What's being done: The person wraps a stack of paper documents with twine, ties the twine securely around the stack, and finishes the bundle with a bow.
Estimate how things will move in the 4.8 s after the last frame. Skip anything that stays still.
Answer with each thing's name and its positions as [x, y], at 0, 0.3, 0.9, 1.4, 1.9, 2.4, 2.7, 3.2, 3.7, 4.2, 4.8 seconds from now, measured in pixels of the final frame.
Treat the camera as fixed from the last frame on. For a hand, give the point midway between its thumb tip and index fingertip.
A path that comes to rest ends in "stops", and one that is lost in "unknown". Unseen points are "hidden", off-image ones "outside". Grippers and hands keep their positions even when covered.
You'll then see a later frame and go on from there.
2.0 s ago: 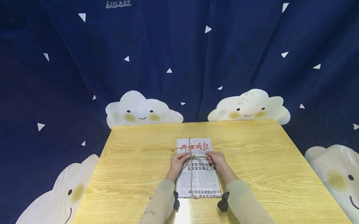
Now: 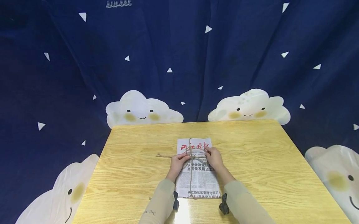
left hand: [191, 155] [191, 155] [191, 155] [191, 155] [191, 156] [193, 155] [196, 155] [199, 158] [185, 151] [173, 152] [183, 147]
right hand: [206, 150] [204, 151] [205, 158] [201, 153] [200, 154] [204, 151] [204, 151] [203, 154] stops

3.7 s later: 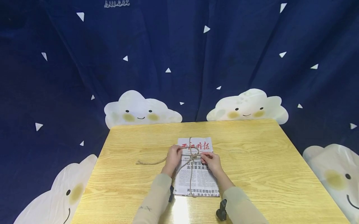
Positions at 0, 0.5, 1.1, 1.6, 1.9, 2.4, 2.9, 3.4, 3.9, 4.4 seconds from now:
left hand: [184, 150] [172, 152] [182, 147] [180, 152] [180, 153] [181, 157] [187, 160] [193, 164] [185, 155] [185, 155]

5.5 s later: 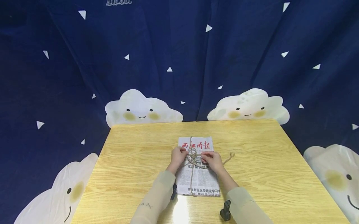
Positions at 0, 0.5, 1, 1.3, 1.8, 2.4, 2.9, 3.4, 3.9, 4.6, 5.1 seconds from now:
brown twine: [194, 158] [193, 158] [194, 158] [194, 158] [194, 158] [194, 158] [195, 161] [195, 163] [196, 168] stops
left hand: [189, 150] [189, 154] [192, 158] [192, 159] [190, 152] [192, 156] [194, 156] [199, 156] [204, 165] [201, 169] [201, 165]
right hand: [203, 155] [203, 155] [202, 155] [203, 155] [203, 157] [203, 158] [198, 171] [196, 177] [194, 181] stops

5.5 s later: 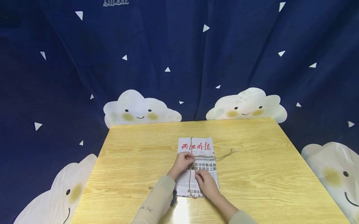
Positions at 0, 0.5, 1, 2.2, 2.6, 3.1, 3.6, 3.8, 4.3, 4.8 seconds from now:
left hand: [195, 158] [187, 156] [181, 157] [169, 157] [169, 157] [168, 153] [170, 152] [170, 153] [167, 151] [154, 121]
right hand: [197, 175] [209, 158] [210, 153] [219, 150] [221, 150] [217, 140] [210, 140] [209, 142] [214, 142] [235, 109]

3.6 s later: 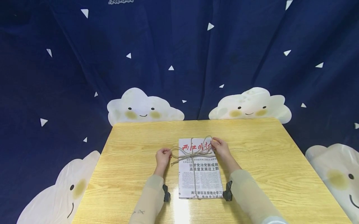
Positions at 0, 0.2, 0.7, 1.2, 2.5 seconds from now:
left hand: [172, 151] [173, 151] [170, 149] [157, 119] unknown
right hand: [213, 139] [212, 142] [216, 142] [238, 109] [223, 113]

